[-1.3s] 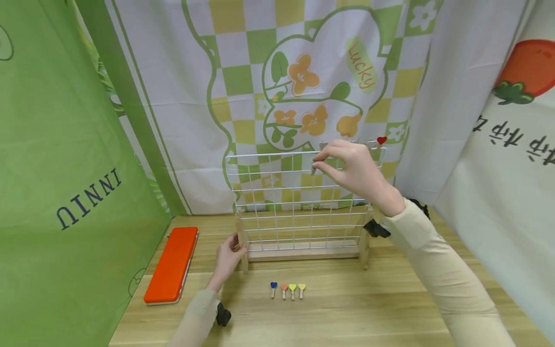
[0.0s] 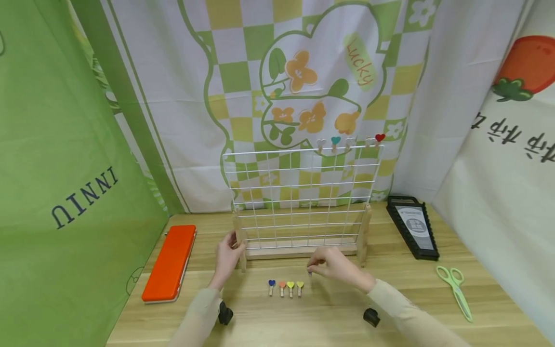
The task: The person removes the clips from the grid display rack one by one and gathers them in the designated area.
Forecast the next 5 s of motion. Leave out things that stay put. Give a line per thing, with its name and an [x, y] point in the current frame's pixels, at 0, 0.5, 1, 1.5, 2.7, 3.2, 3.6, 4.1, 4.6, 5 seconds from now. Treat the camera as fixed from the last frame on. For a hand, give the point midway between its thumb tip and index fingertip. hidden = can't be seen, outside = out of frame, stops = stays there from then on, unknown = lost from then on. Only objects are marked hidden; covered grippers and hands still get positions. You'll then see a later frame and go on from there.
light blue heart clip: [310, 271] [309, 287] stops
white heart clip: [320, 146] [320, 146] [320, 146] [320, 146] [320, 146] [322, 143] [321, 147] [320, 148] [321, 152] [319, 186]
right hand: [311, 267] [310, 278] [308, 280] [308, 279] [326, 159] [321, 142] [322, 143] [323, 144] [326, 153] [322, 184]

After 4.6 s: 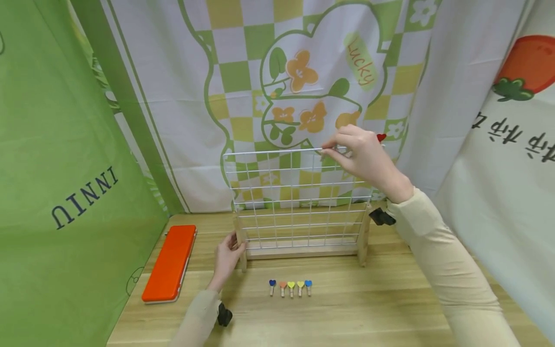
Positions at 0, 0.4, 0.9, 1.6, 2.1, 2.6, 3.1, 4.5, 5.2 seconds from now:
white heart clip: [322, 152] [320, 186] [316, 229] [317, 275] [316, 284] stops
right hand: [327, 153] [323, 185] [319, 228] [318, 270] [317, 275] [317, 278] [318, 270] [341, 138] [340, 143]

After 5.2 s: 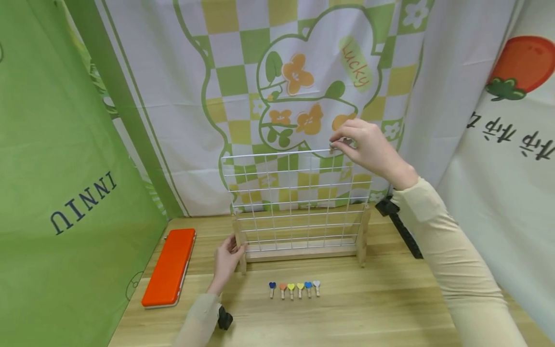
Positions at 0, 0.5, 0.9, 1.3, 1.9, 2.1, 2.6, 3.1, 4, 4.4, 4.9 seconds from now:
teal heart clip: [332, 147] [332, 149] [331, 145] [335, 155] [332, 203] [328, 226] [326, 268] [326, 284] stops
right hand: [336, 144] [335, 145] [337, 141] [340, 154] [337, 202] [333, 223] [328, 262] [327, 274] [325, 277] [326, 274] [331, 228]

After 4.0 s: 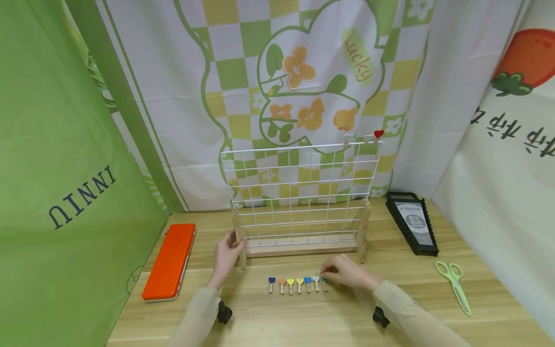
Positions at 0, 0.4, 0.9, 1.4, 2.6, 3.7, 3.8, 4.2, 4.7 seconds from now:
white heart clip: [347, 140] [347, 140] [347, 140] [347, 140] [346, 142] [345, 184] [343, 193] [336, 220] [329, 256]
right hand: [325, 274] [325, 270] [331, 225] [351, 151] [350, 139] [351, 183] [348, 192] [340, 218] [332, 251]

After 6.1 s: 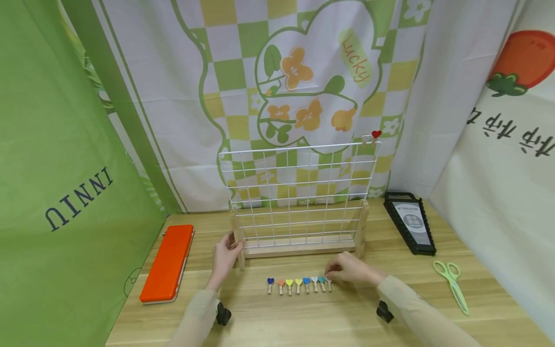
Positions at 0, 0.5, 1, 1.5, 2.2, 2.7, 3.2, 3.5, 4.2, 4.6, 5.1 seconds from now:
white heart clip: [364, 139] [364, 139] [364, 139] [364, 139] [365, 139] [364, 140] [364, 140] [364, 139] [360, 161] [349, 206] [341, 249]
right hand: [329, 274] [330, 273] [335, 251] [350, 199] [373, 134] [369, 136] [368, 136] [370, 135] [367, 160] [354, 205] [343, 246]

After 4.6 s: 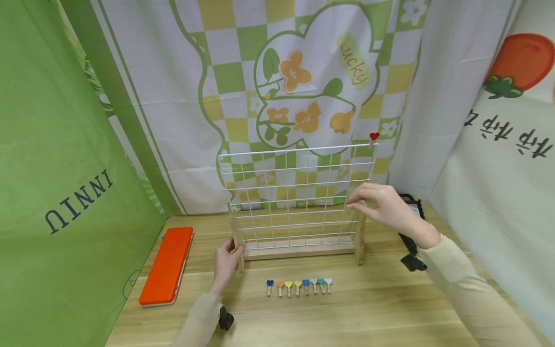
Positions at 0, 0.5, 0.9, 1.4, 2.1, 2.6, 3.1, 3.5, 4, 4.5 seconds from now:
white heart clip: [348, 207] [340, 250] [337, 273] [337, 283] stops
right hand: [352, 206] [342, 247] [339, 267] [338, 274] [336, 276] [337, 269] [344, 219] [370, 163] [381, 134] [376, 136]

